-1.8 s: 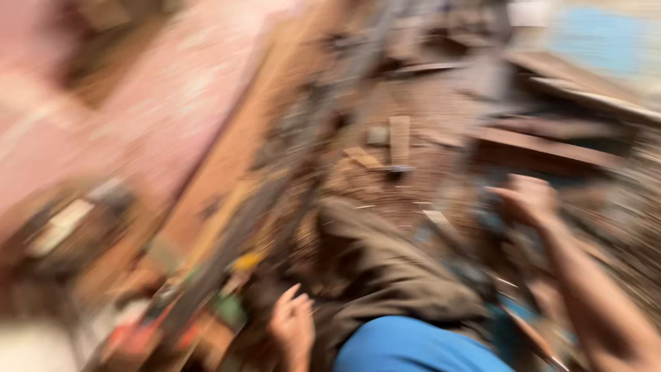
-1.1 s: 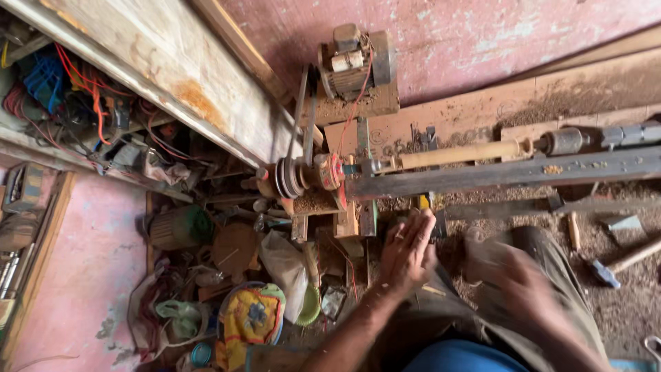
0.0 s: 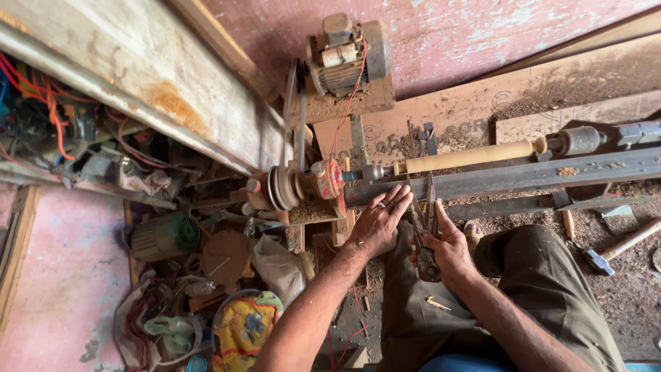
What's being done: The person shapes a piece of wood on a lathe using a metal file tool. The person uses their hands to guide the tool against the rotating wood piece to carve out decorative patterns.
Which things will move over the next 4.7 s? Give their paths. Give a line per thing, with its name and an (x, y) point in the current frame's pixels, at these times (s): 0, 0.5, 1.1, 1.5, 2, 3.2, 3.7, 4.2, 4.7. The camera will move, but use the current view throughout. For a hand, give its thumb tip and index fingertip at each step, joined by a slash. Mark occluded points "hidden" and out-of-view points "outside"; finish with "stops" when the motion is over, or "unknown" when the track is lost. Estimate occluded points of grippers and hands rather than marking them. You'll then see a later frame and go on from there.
metal divider calipers: (426, 234) (497, 235) (532, 238) (536, 237) (547, 240) hidden hidden hidden hidden
long flat metal file tool: hidden hidden hidden hidden hidden hidden (513, 250) (514, 239) (509, 236)
left hand: (392, 222)/(408, 192) (444, 212)/(480, 189) (469, 207)/(512, 190) (475, 204)/(515, 189) (485, 212)/(523, 191) (509, 302)/(511, 281) (471, 204)/(504, 182) (457, 193)/(491, 179) (457, 188)/(490, 177)
right hand: (423, 236)/(436, 203) (493, 239)/(508, 203) (531, 238)/(544, 204) (534, 236)/(548, 203) (549, 241)/(558, 206) (567, 352)/(584, 343) (515, 301)/(535, 263) (512, 283)/(532, 250) (509, 284)/(526, 251)

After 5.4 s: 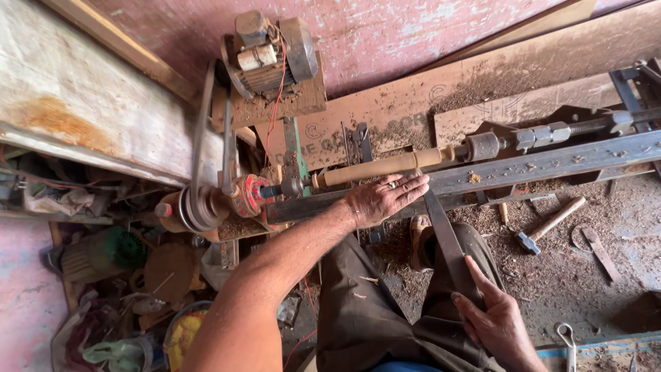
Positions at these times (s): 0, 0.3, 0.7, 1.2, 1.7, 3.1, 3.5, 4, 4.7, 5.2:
long flat metal file tool: (449, 248) (449, 248) (443, 249) (444, 249) (442, 250) (429, 257) (435, 253) (423, 250) (421, 253) (439, 252)
right hand: (452, 296)/(466, 258) (454, 297)/(466, 258) (445, 301)/(461, 259) (444, 301)/(462, 262) (446, 302)/(460, 263) (422, 306)/(442, 269) (431, 306)/(452, 269) (415, 304)/(437, 270) (411, 305)/(433, 271) (444, 309)/(458, 271)

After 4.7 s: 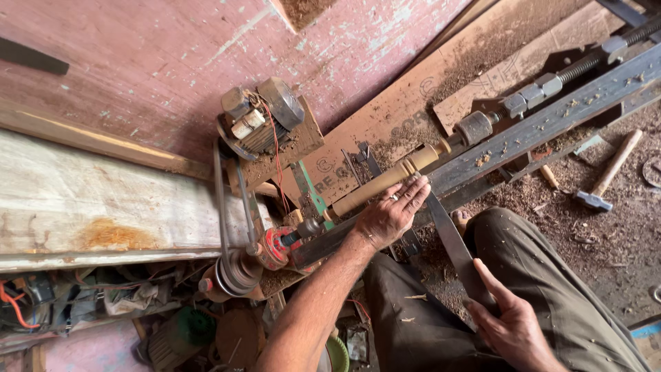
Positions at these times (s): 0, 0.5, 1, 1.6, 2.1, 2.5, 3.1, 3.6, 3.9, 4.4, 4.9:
long flat metal file tool: (455, 247) (474, 240) (475, 239) (477, 238) (465, 246) (464, 246) (474, 240) (476, 242) (460, 250) (468, 242) (466, 237)
left hand: (409, 207)/(426, 184) (405, 205)/(428, 187) (407, 201)/(428, 186) (408, 200)/(427, 184) (407, 200)/(429, 186) (412, 203)/(434, 185) (415, 201)/(434, 183) (411, 200)/(432, 187) (402, 234)/(415, 198) (398, 218)/(422, 188) (397, 218)/(420, 189)
right hand: (465, 305)/(475, 262) (502, 297)/(503, 253) (504, 295)/(502, 248) (501, 289)/(501, 242) (481, 302)/(486, 256) (473, 303)/(485, 261) (493, 295)/(496, 250) (496, 293)/(498, 249) (484, 304)/(483, 259) (491, 295)/(492, 248) (491, 295)/(490, 253)

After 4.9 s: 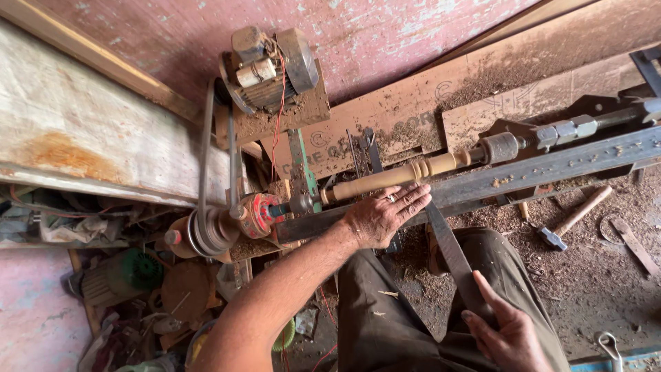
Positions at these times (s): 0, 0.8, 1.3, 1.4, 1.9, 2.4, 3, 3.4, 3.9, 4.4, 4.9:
long flat metal file tool: (453, 255) (447, 258) (439, 260) (438, 260) (437, 258) (441, 260) (466, 246) (470, 235) (433, 256) (424, 256) (465, 246)
right hand: (463, 316)/(472, 276) (459, 320)/(470, 279) (439, 319)/(453, 278) (437, 318)/(453, 280) (431, 314)/(450, 277) (442, 318)/(457, 279) (489, 305)/(489, 260) (504, 285)/(497, 247) (431, 315)/(449, 275) (413, 313)/(436, 273) (494, 302)/(487, 254)

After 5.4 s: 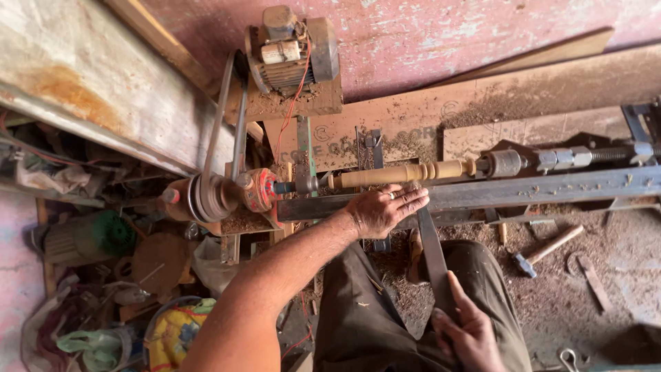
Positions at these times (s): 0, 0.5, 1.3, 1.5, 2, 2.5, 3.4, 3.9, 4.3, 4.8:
long flat metal file tool: (435, 258) (416, 260) (465, 240) (467, 239) (433, 258) (454, 246) (442, 255) (448, 251) (426, 253) (456, 242)
left hand: (395, 217)/(425, 199) (401, 207)/(429, 197) (400, 212)/(426, 192) (398, 206)/(423, 191) (402, 211)/(425, 195) (384, 223)/(417, 199) (385, 223)/(418, 197) (387, 224)/(419, 197) (390, 228)/(416, 195) (394, 218)/(414, 191)
right hand: (435, 315)/(447, 273) (398, 307)/(425, 273) (494, 287)/(488, 254) (499, 279)/(490, 242) (434, 311)/(447, 271) (478, 298)/(476, 259) (454, 309)/(459, 268) (467, 305)/(468, 268) (424, 308)/(440, 272) (479, 292)/(477, 252)

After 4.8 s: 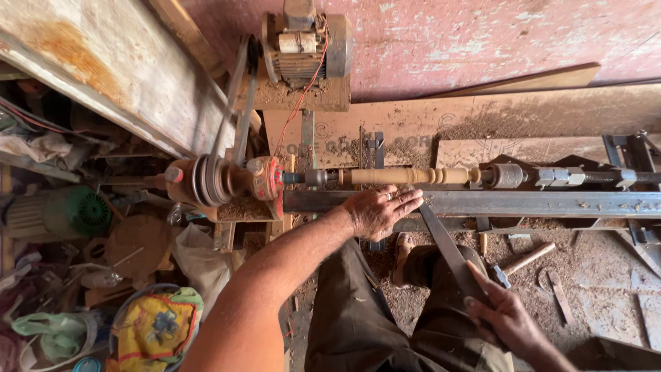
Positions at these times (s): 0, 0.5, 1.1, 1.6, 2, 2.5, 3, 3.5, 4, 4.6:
long flat metal file tool: (450, 251) (427, 262) (427, 263) (395, 274) (388, 266) (390, 265) (390, 263) (391, 265) (383, 260) (389, 265)
left hand: (393, 222)/(416, 197) (382, 231)/(412, 209) (380, 212)/(414, 208) (359, 219)/(387, 215) (359, 214)/(385, 208) (362, 210)/(390, 205) (362, 211)/(390, 208) (362, 213)/(390, 209) (363, 211)/(387, 205) (358, 215)/(390, 208)
right hand: (469, 301)/(470, 262) (429, 315)/(439, 276) (430, 318)/(443, 278) (385, 321)/(405, 280) (378, 311)/(401, 274) (379, 312)/(402, 274) (379, 311)/(401, 275) (383, 316)/(405, 279) (371, 313)/(393, 279) (378, 315)/(400, 280)

